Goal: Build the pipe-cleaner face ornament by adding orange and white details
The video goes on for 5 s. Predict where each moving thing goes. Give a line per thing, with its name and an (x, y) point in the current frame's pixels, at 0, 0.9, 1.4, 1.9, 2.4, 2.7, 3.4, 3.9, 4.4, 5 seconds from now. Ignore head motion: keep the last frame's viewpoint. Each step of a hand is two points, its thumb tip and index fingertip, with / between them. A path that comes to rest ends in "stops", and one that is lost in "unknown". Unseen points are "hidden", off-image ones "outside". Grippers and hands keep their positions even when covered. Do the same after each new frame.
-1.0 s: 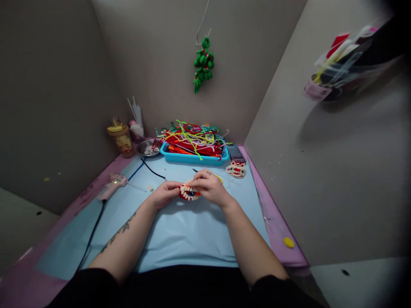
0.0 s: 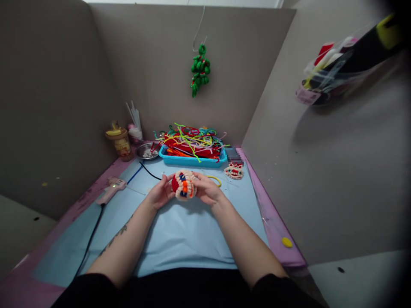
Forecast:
pipe-cleaner face ornament: (184, 185) (185, 177) (184, 176) (184, 175) (179, 176) (181, 179) stops
right hand: (191, 181)/(188, 174) (187, 184)/(198, 167) (188, 180)/(198, 167) (190, 180)/(194, 171) (189, 181)/(189, 178) (187, 182)/(185, 181) (187, 184)/(185, 184) (188, 184)/(186, 184) (186, 184)/(184, 183) (185, 187)/(179, 186)

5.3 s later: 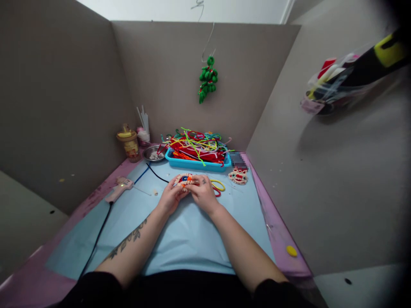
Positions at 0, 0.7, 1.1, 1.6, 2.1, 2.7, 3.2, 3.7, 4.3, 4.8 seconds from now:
left hand: (185, 186)/(182, 176) (182, 182)/(174, 171) (181, 183)/(176, 173) (180, 182)/(175, 172) (180, 183)/(178, 172) (182, 183)/(182, 174) (182, 182)/(178, 173) (182, 183)/(181, 174) (181, 183)/(179, 174) (180, 183)/(178, 174)
right hand: (190, 189)/(184, 187) (196, 179)/(198, 176) (197, 181)/(197, 179) (197, 181)/(195, 181) (194, 184)/(199, 183) stops

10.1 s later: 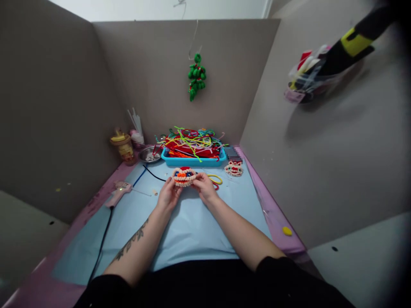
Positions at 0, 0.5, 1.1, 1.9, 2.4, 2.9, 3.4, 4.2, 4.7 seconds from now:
right hand: (192, 181)/(197, 178) (194, 179)/(198, 177) (195, 180)/(199, 177) (193, 180)/(195, 173) (195, 177)/(198, 171) (198, 174)/(199, 171) (198, 175)/(199, 170) (192, 179)/(200, 168) (196, 176)/(199, 169)

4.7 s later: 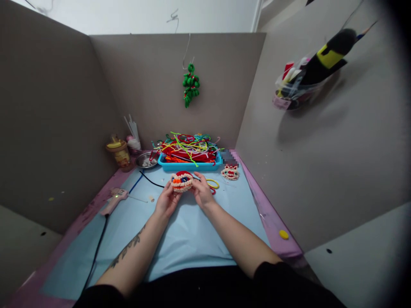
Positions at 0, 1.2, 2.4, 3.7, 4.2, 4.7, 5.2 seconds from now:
pipe-cleaner face ornament: (182, 181) (182, 181) (181, 186) stops
left hand: (175, 185)/(174, 178) (179, 188)/(170, 179) (162, 183)/(174, 178) (165, 186)/(176, 179) (163, 185)/(177, 179) (165, 185)/(175, 178) (166, 185)/(177, 179)
right hand: (192, 181)/(196, 174) (189, 186)/(195, 175) (191, 190)/(190, 176) (184, 186)/(186, 182) (186, 186)/(186, 181) (185, 187)/(185, 181) (188, 182)/(187, 180)

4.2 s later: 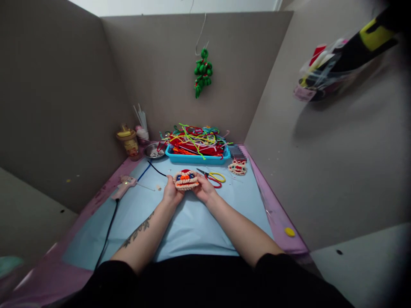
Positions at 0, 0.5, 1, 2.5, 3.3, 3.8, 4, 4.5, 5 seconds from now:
pipe-cleaner face ornament: (186, 181) (186, 178) (187, 179) (174, 172) (181, 174) (184, 173) stops
left hand: (170, 175)/(184, 170) (172, 175)/(182, 169) (173, 175)/(184, 170) (170, 176)/(171, 165) (181, 177)/(182, 166) stops

